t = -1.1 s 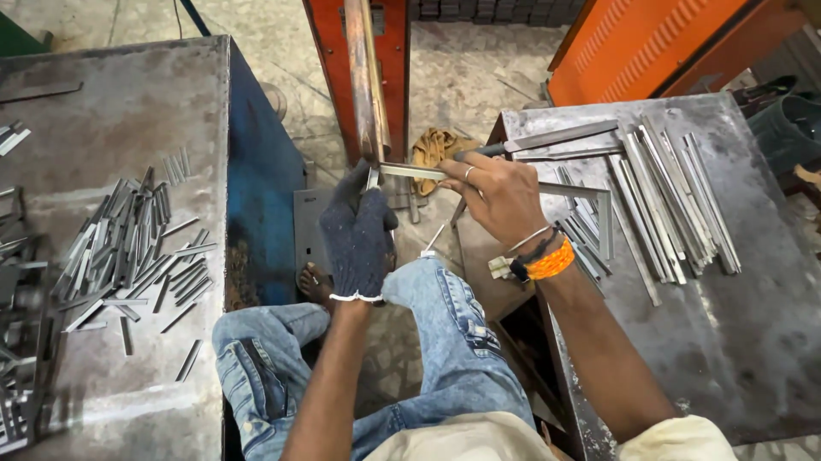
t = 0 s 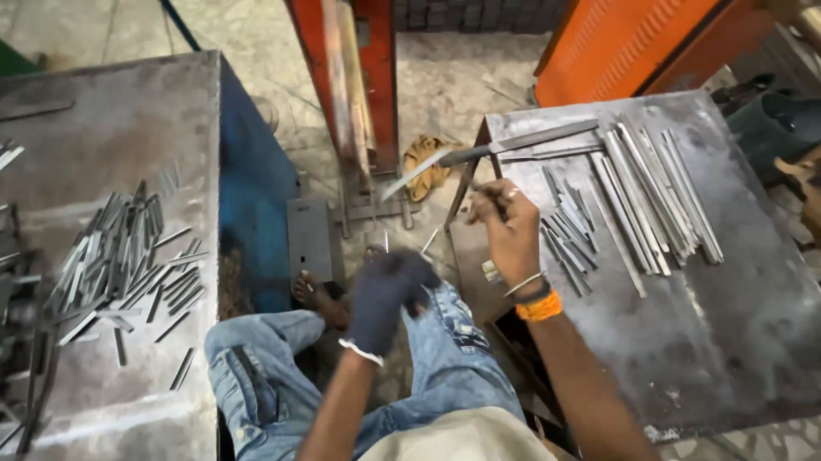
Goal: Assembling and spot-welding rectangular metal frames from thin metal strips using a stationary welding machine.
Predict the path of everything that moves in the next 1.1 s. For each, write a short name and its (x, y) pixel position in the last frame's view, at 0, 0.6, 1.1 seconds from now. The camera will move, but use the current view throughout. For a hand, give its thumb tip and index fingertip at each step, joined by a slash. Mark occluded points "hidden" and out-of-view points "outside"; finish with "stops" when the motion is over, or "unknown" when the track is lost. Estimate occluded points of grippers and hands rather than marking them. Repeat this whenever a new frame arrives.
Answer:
U-shaped metal strip frame: (458, 202) (435, 256) (423, 264)
left hand: (421, 267)/(431, 266) (425, 248)/(437, 243) (419, 255)/(413, 239)
right hand: (466, 198)/(469, 196) (483, 310)/(490, 309) (583, 224)/(589, 222)

